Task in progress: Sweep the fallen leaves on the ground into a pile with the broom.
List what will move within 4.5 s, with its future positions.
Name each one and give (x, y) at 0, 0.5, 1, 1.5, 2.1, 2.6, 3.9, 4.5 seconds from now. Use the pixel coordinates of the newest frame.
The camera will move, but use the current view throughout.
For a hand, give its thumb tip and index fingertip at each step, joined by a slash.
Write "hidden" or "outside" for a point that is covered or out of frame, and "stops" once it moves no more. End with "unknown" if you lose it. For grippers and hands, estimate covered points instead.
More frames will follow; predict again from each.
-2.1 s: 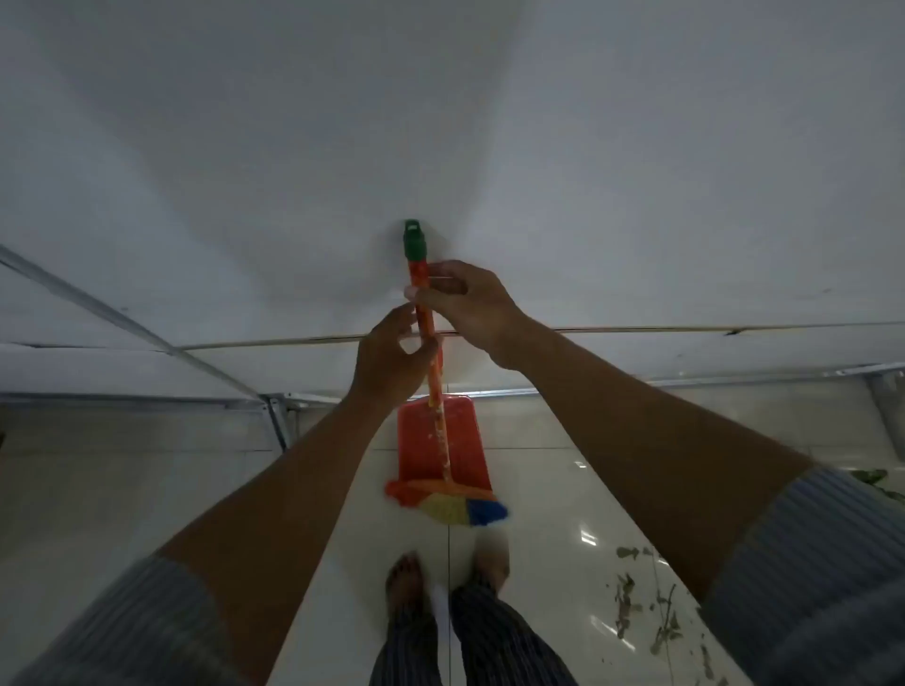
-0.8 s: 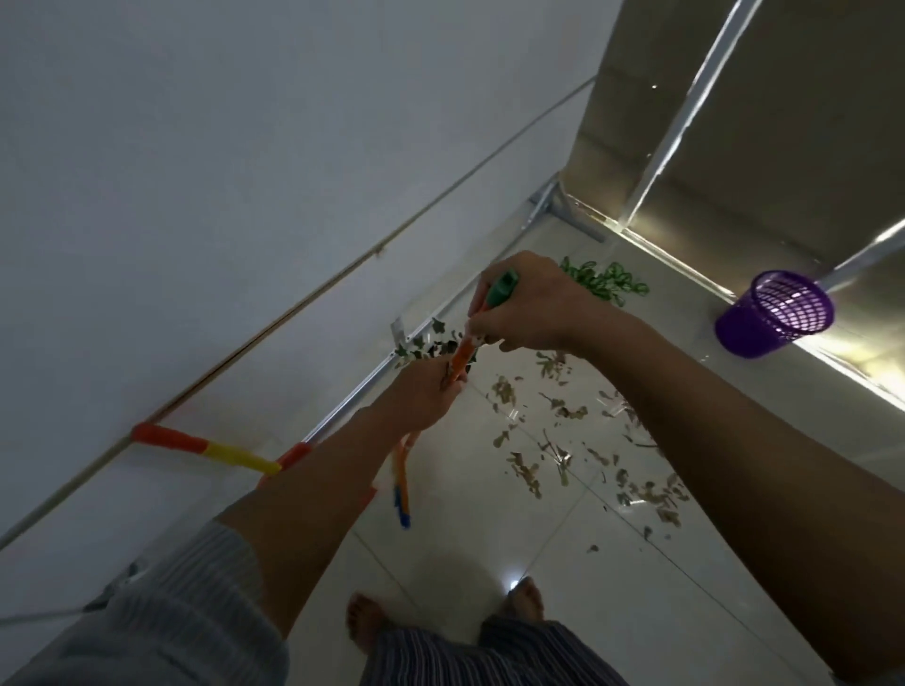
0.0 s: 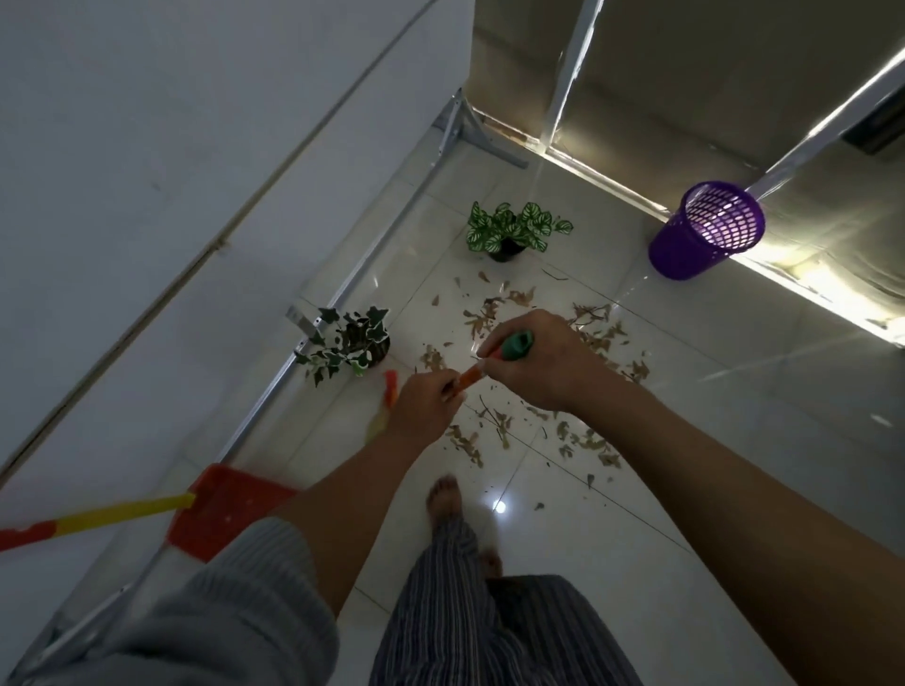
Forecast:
orange broom with green cap and multicolored bristles: (447, 390) (488, 333) (489, 348) (548, 273) (526, 269) (509, 195) (571, 240) (540, 228)
dry brown fallen leaves: (537, 396) (561, 375) (563, 356) (622, 336) (565, 295) (566, 262) (588, 274) (585, 247)
left hand: (462, 395)/(453, 401) (505, 338)/(505, 338) (501, 358)/(503, 354) (554, 283)/(558, 276) (535, 281)/(539, 280) (512, 219)/(516, 209) (579, 262)/(584, 260) (539, 247)/(549, 241)
right hand: (484, 362)/(481, 363) (536, 273)/(535, 271) (534, 327)/(533, 323) (626, 206)/(627, 207) (560, 232)/(556, 229) (555, 155)/(552, 154) (628, 194)/(622, 201) (590, 210)/(587, 209)

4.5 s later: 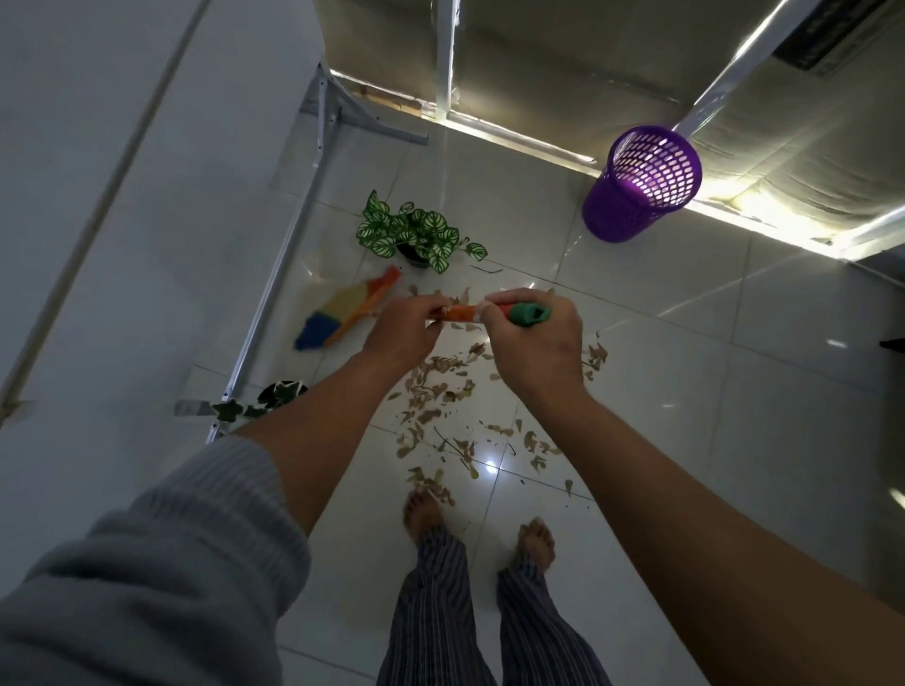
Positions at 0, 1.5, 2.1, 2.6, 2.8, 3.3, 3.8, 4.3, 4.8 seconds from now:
orange broom with green cap and multicolored bristles: (431, 314) (428, 304) (467, 339) (603, 329) (685, 312) (731, 247) (717, 274) (746, 323) (892, 312)
dry brown fallen leaves: (474, 396) (474, 396) (474, 396) (620, 445) (707, 455) (755, 371) (756, 376) (769, 424) outside
left hand: (441, 321)/(452, 308) (419, 309)/(435, 297) (471, 353)/(488, 347) (592, 338)/(602, 317) (651, 316)/(650, 305) (687, 245)/(684, 244) (689, 289)/(693, 276) (724, 340)/(744, 342) (832, 316)/(854, 318)
right hand: (485, 301)/(481, 301) (482, 314)/(486, 308) (536, 360)/(534, 356) (720, 312)/(701, 317) (750, 328)/(742, 302) (790, 256)/(787, 231) (792, 277)/(773, 258) (797, 349)/(779, 330) outside

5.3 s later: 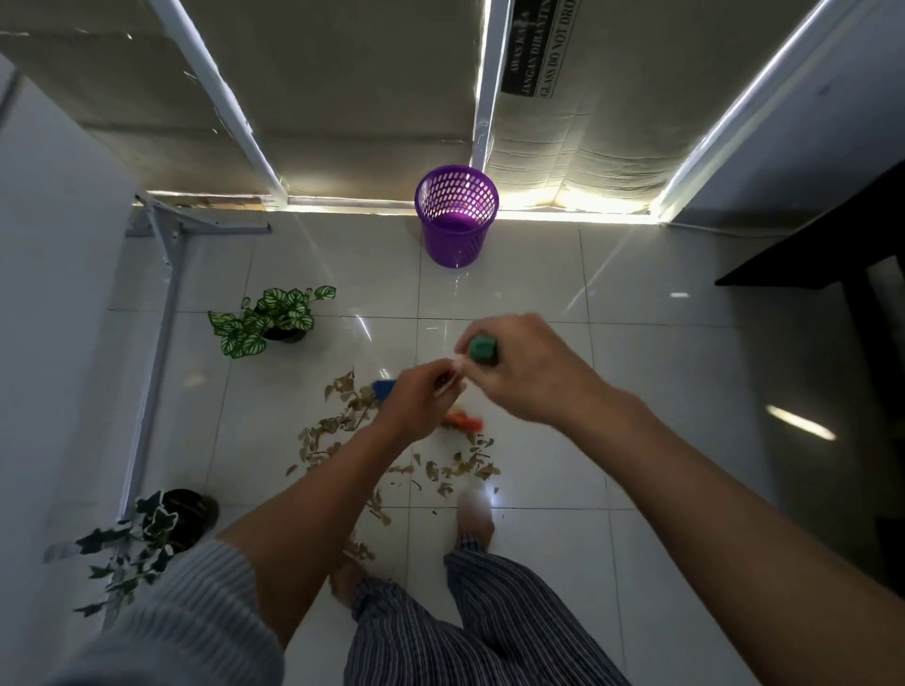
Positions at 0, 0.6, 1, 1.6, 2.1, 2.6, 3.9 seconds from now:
orange broom with green cap and multicolored bristles: (451, 379) (479, 406) (438, 451) (470, 566) (555, 621) (488, 684) outside
dry brown fallen leaves: (389, 446) (386, 469) (315, 600) (335, 643) outside outside outside
left hand: (463, 384)/(465, 387) (485, 402)/(490, 412) (465, 437)/(461, 445) (475, 537)/(471, 564) (550, 557)/(545, 568) (500, 631)/(504, 660) outside
right hand: (454, 363)/(453, 354) (477, 391)/(482, 389) (430, 428)/(453, 412) (481, 564)/(483, 553) (567, 618)/(569, 609) (522, 682)/(519, 667) outside

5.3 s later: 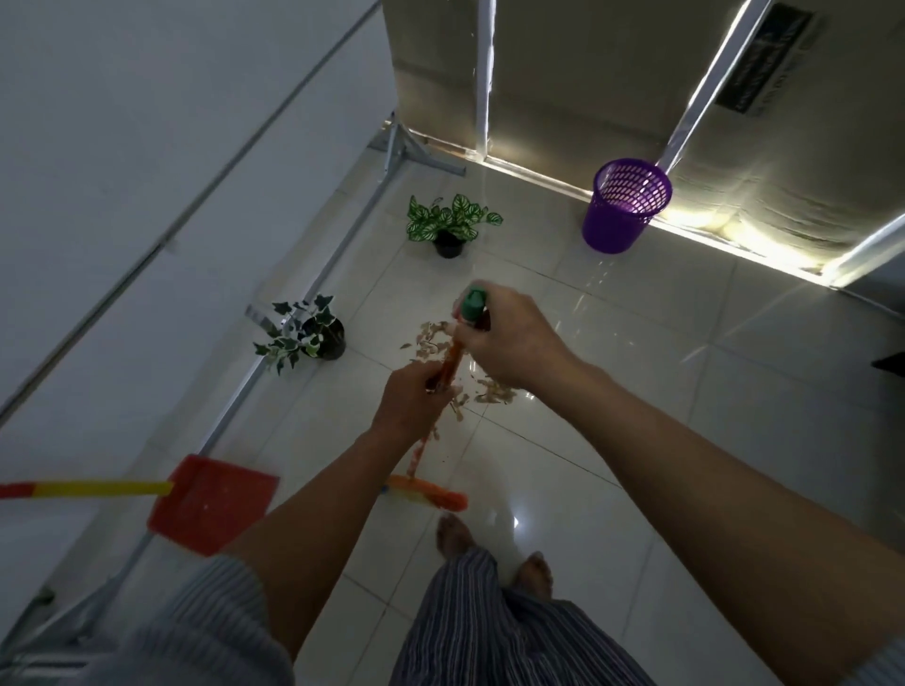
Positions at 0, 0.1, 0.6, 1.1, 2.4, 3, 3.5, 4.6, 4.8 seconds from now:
orange broom with green cap and multicolored bristles: (441, 388) (437, 371) (413, 295) (419, 351) (449, 272) (463, 205) (444, 226) (519, 163) (511, 201)
dry brown fallen leaves: (455, 371) (455, 371) (419, 311) (403, 308) (453, 237) (449, 219) (445, 232) (512, 191) (508, 213)
left hand: (458, 390)/(451, 383) (449, 380)/(447, 383) (435, 302)/(432, 301) (433, 361)/(434, 360) (457, 292)/(461, 290) (475, 233)/(477, 224) (451, 253)/(454, 245) (517, 194)/(514, 198) (523, 229)/(520, 228)
right hand: (449, 324)/(453, 315) (440, 324)/(443, 317) (403, 225)/(418, 213) (415, 295)/(422, 290) (462, 232)/(464, 236) (477, 139)/(481, 149) (457, 199)/(460, 198) (524, 140)/(523, 134) (520, 188)/(524, 191)

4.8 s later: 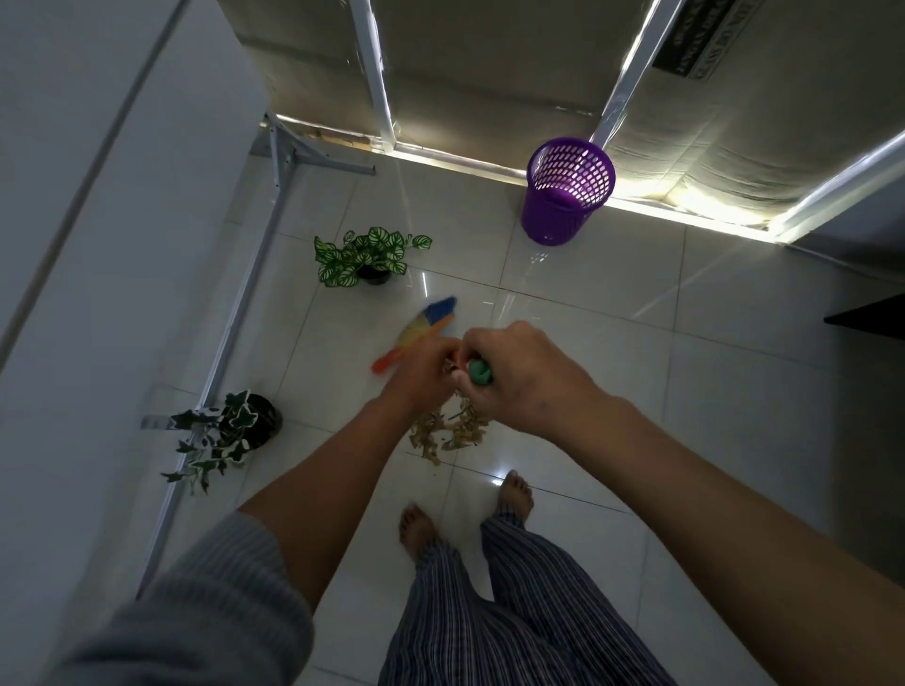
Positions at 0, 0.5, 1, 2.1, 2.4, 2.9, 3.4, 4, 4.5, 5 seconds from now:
orange broom with green cap and multicolored bristles: (445, 356) (455, 318) (454, 400) (443, 414) (458, 414) (447, 440) (457, 459) (477, 474) (456, 528) (412, 486)
dry brown fallen leaves: (448, 421) (447, 414) (449, 448) (414, 487) (409, 492) (412, 495) (412, 505) (427, 567) (467, 553) (428, 530)
left hand: (468, 371)/(464, 374) (461, 330)/(464, 331) (466, 411)/(466, 424) (457, 414)/(454, 432) (478, 405)/(477, 418) (461, 434)/(454, 446) (461, 439)/(456, 460) (484, 450)/(482, 480) (468, 510)/(473, 490) (430, 458)/(436, 452)
right hand: (456, 367)/(462, 360) (452, 301)/(459, 296) (453, 399)/(463, 399) (437, 419)/(439, 397) (447, 413)/(463, 384) (435, 428)/(447, 413) (437, 441)/(457, 430) (469, 442)/(490, 410) (451, 482)/(467, 463) (377, 442)/(394, 415)

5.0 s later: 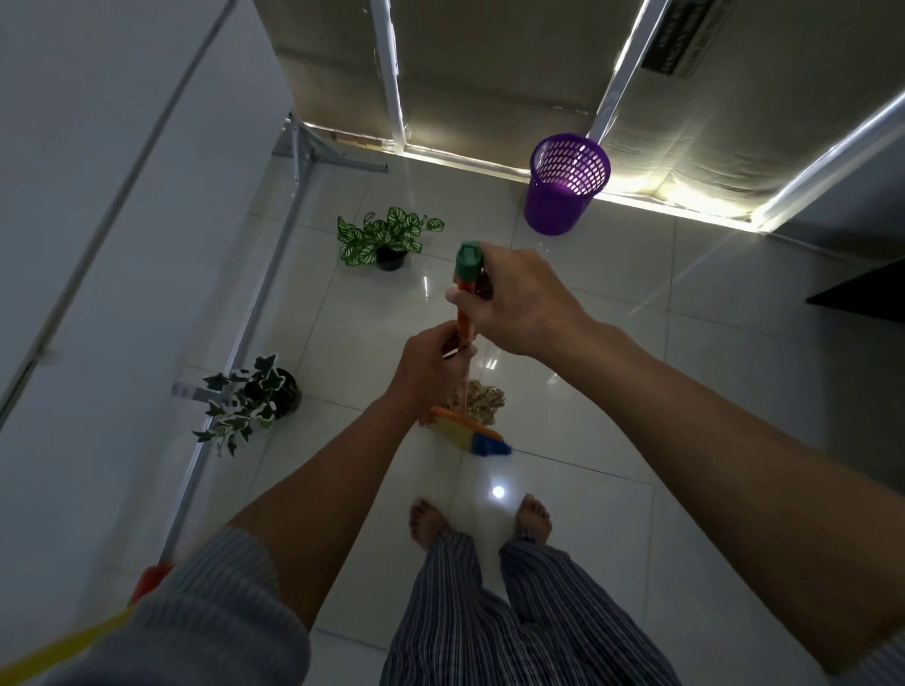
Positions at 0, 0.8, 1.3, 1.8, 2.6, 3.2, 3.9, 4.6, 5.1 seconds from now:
orange broom with green cap and multicolored bristles: (462, 354) (418, 319) (501, 294) (491, 236) (492, 247) (497, 221) (479, 227) (487, 264) (491, 302)
dry brown fallen leaves: (472, 403) (446, 387) (509, 364) (532, 333) (514, 328) (517, 321) (514, 335) (523, 348) (528, 359)
left hand: (472, 347)/(476, 342) (426, 329)/(435, 315) (502, 304)/(514, 302) (492, 237)/(491, 227) (498, 260)/(489, 254) (502, 232)/(492, 233) (476, 239)/(469, 242) (488, 271)/(475, 272) (484, 324)/(492, 333)
right hand: (444, 290)/(455, 273) (422, 263)/(434, 250) (508, 247)/(519, 242) (486, 144)/(494, 144) (499, 214)/(489, 203) (499, 175)/(489, 158) (468, 181)/(456, 165) (483, 222)/(462, 206) (502, 287)/(495, 277)

